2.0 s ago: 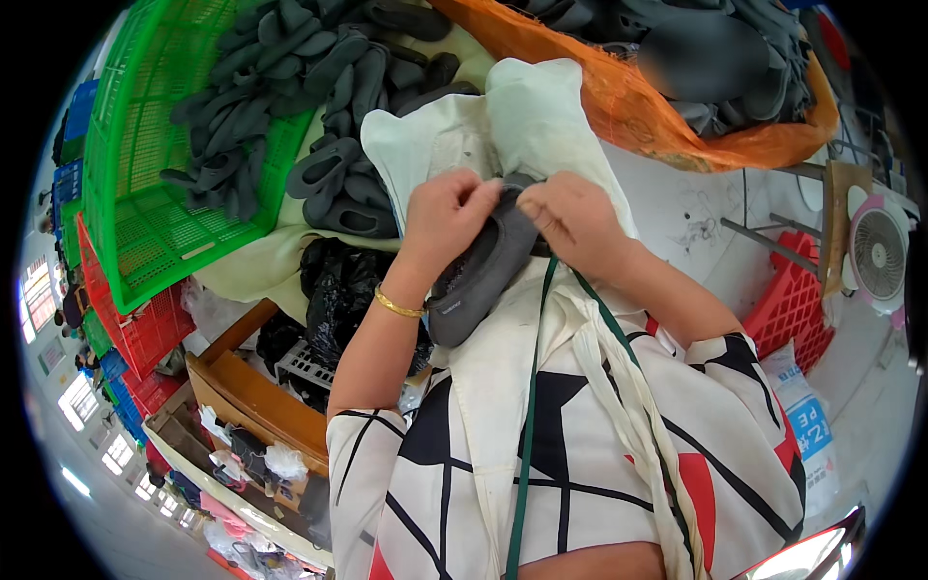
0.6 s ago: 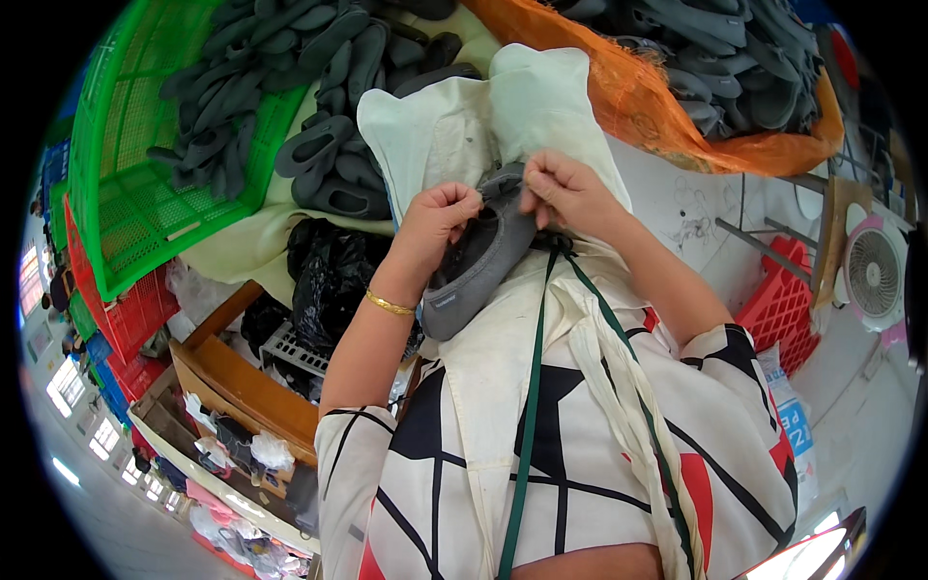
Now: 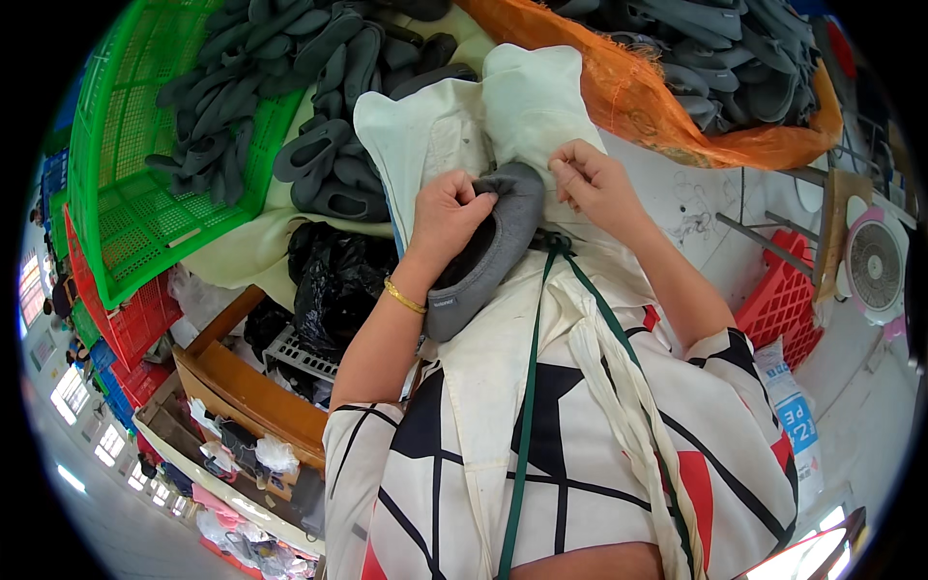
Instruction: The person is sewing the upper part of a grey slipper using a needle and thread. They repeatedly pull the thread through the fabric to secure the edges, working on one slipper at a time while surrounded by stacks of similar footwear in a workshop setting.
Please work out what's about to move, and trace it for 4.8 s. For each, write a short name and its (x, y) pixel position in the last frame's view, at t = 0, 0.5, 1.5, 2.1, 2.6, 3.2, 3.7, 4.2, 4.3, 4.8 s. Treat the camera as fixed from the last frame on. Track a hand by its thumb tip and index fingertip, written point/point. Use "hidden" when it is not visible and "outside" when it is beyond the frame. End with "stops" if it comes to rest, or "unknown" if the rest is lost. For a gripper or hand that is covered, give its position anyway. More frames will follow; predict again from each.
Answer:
sewing needle with thread: (551, 162) (563, 295) (483, 199) (539, 166) (599, 82) (545, 106) (545, 106) (545, 106) (545, 106) (536, 167)
black thread snips: (545, 239) (545, 239) (545, 239) (545, 239) (545, 239) (552, 248) (520, 210) (506, 198) (504, 198) (568, 216)
left hand: (489, 205)/(468, 208) (495, 198)/(472, 203) (491, 199)/(491, 205) (496, 204)/(491, 195) (501, 202)/(497, 202) (492, 193)/(487, 197) (492, 193)/(489, 196) (491, 192)/(490, 194) (491, 192)/(490, 194) (504, 221)/(496, 222)
right hand: (555, 168)/(554, 172) (582, 291)/(564, 285) (498, 199)/(496, 194) (545, 165)/(546, 167) (601, 94)/(599, 88) (573, 249)/(575, 234) (531, 213)/(542, 203) (525, 207)/(535, 197) (523, 207)/(533, 197) (543, 167)/(553, 171)

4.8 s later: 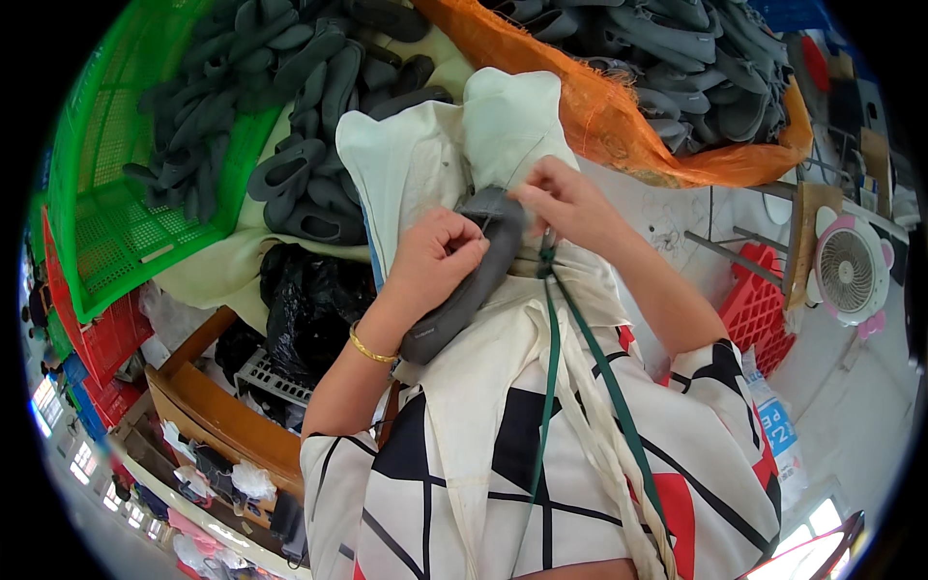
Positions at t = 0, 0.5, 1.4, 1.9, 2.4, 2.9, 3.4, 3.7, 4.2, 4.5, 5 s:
grey slipper with bow: (470, 283) (478, 257) (401, 237) (400, 239) (415, 236) (425, 199) hidden hidden hidden hidden hidden
sewing needle with thread: (512, 193) (553, 134) hidden hidden hidden hidden hidden (449, 153) (429, 212) (393, 221) (395, 223)
left hand: (481, 247)/(473, 248) (489, 268)/(478, 270) (447, 260)/(443, 259) (438, 256)/(433, 266) (396, 249)/(409, 232) (430, 232)/(427, 215) (430, 233)/(427, 225) (439, 229)/(432, 218) (417, 256)/(415, 251) (398, 271)/(395, 262) (400, 272)/(391, 262)
right hand: (520, 193)/(528, 196) (554, 137)/(548, 139) (438, 227)/(454, 218) (438, 224)/(451, 219) (442, 212)/(449, 185) (489, 180)/(505, 193) (546, 99)/(508, 132) (511, 119)/(469, 166) (447, 192)/(425, 216) (417, 216)/(399, 240) (417, 206)/(395, 242)

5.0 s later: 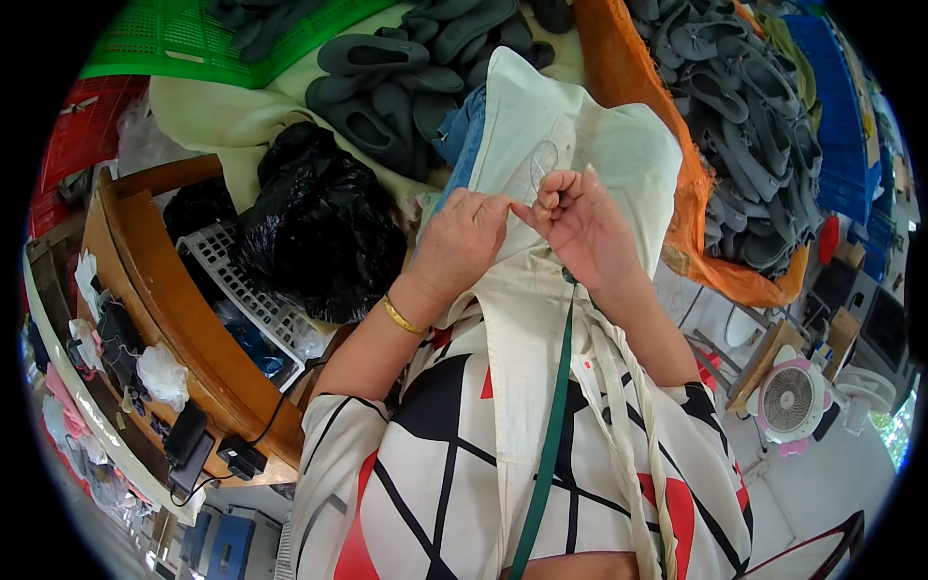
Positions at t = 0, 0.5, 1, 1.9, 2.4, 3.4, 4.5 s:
sewing needle with thread: (539, 168) (539, 181) (538, 186) (535, 196) (531, 193) (529, 214) hidden
left hand: (500, 215)/(507, 200) (491, 230)/(505, 215) (498, 244)/(501, 227) (492, 246)/(497, 236) (493, 241)/(496, 232) (484, 275)/(495, 267) (481, 253)/(480, 264)
right hand: (589, 170)/(551, 185) (590, 168)/(555, 188) (587, 176)/(552, 194) (582, 185)/(547, 205) (571, 196)/(540, 210) (566, 204)/(535, 229) (520, 210)/(508, 218)

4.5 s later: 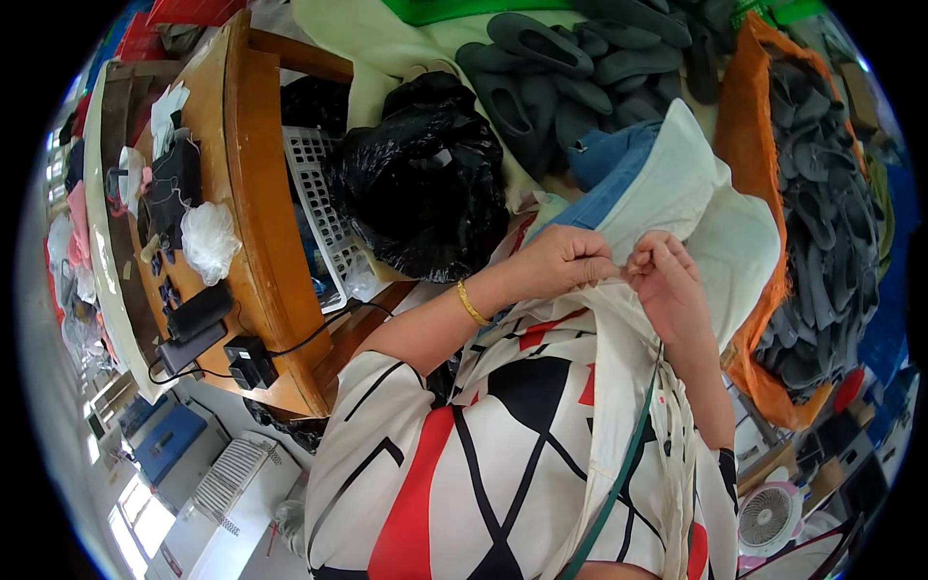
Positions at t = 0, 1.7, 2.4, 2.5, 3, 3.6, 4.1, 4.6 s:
bunch of grey fabric bows: hidden (496, 169) (682, 255) stops
single grey fabric bow: hidden hidden hidden hidden (663, 283) (658, 257) stops
left hand: (607, 267)/(599, 276) (515, 144)/(522, 133) (658, 157)/(635, 148) (661, 147)/(643, 141) (662, 294)/(653, 284) (666, 267)/(662, 265) (660, 265)/(651, 257) (659, 266)/(654, 255)
right hand: (662, 244)/(648, 246) (786, 313)/(780, 311) (756, 340)/(751, 336) (753, 338)/(747, 332) (734, 324)/(730, 314) (773, 320)/(772, 311) (776, 289)/(776, 284) (773, 279)/(773, 274)

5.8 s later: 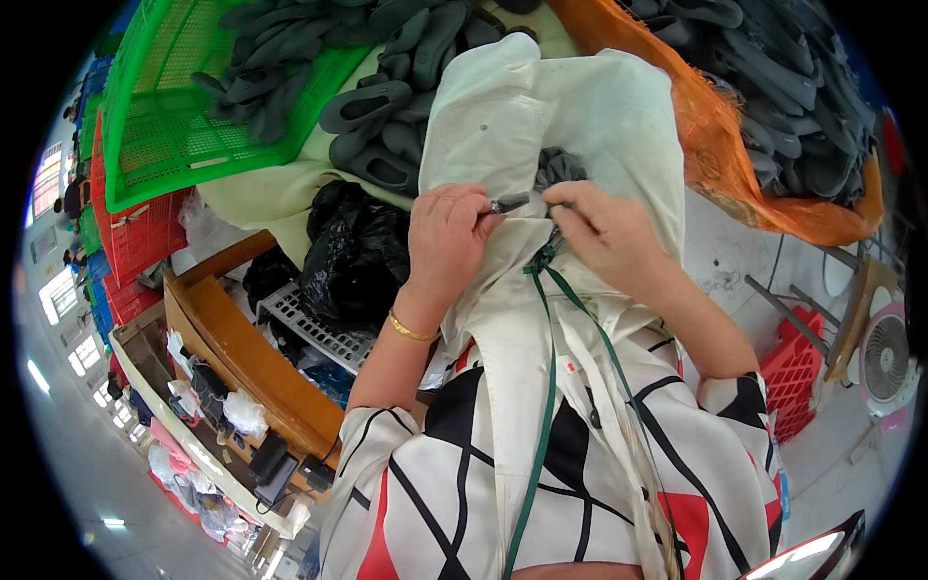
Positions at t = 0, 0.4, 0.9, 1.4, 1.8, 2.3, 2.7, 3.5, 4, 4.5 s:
sewing needle with thread: (548, 204) (547, 210) (569, 213) (562, 253) (561, 257) (561, 274) (562, 274) (558, 257) hidden hidden
single grey fabric bow: (503, 204) (528, 226) (557, 240) (558, 266) (559, 270) (567, 291) (568, 291) (559, 265) (529, 247) (520, 215)
left hand: (498, 219)/(485, 206) (537, 237)/(537, 212) (533, 245)/(540, 228) (542, 264)/(548, 244) (540, 266)/(548, 248) (548, 285)/(555, 266) (552, 289)/(557, 270) (553, 275)/(553, 261) (553, 254)/(550, 242) (537, 221)/(530, 217)
right hand: (564, 216)/(557, 197) (556, 217)/(556, 210) (590, 240)/(581, 232) (589, 260)/(577, 253) (589, 262)/(575, 255) (577, 273)/(569, 271) (583, 276)/(571, 277) (574, 248)/(561, 223) (555, 245)/(567, 249) (667, 125)/(658, 122)

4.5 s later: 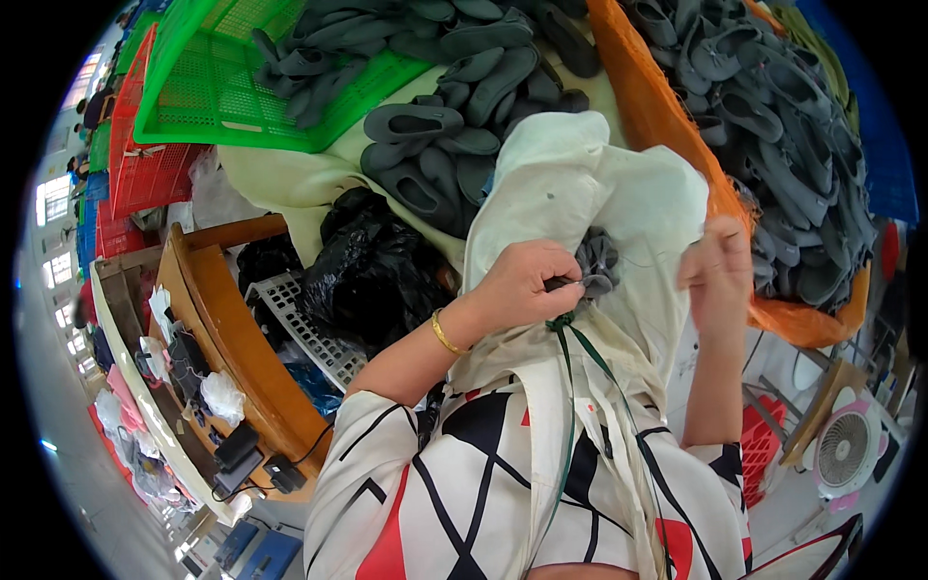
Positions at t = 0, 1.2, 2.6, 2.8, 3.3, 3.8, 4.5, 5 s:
sewing needle with thread: hidden (643, 244) (603, 288) (569, 279) (563, 278) (563, 281) (612, 282) (650, 282)
single grey fabric bow: (560, 283) (629, 238) (521, 284) (522, 286) (526, 288) (529, 288) (539, 293) (598, 279)
plain grey slipper: hidden (454, 115) (541, 261) (540, 260) (539, 262) (542, 263) (534, 273) (605, 230)
left hand: (573, 292)/(568, 287) (432, 171)/(431, 163) (539, 259)/(532, 250) (538, 263)/(534, 255) (548, 273)/(532, 254) (552, 271)/(536, 252) (565, 288)/(568, 286) (593, 287)/(589, 275)
right hand: (705, 239)/(698, 235) (650, 247)/(641, 246) (614, 296)/(606, 293) (581, 290)/(574, 289) (579, 295)/(571, 290) (575, 292)/(572, 286) (582, 273)/(588, 268) (669, 267)/(658, 273)

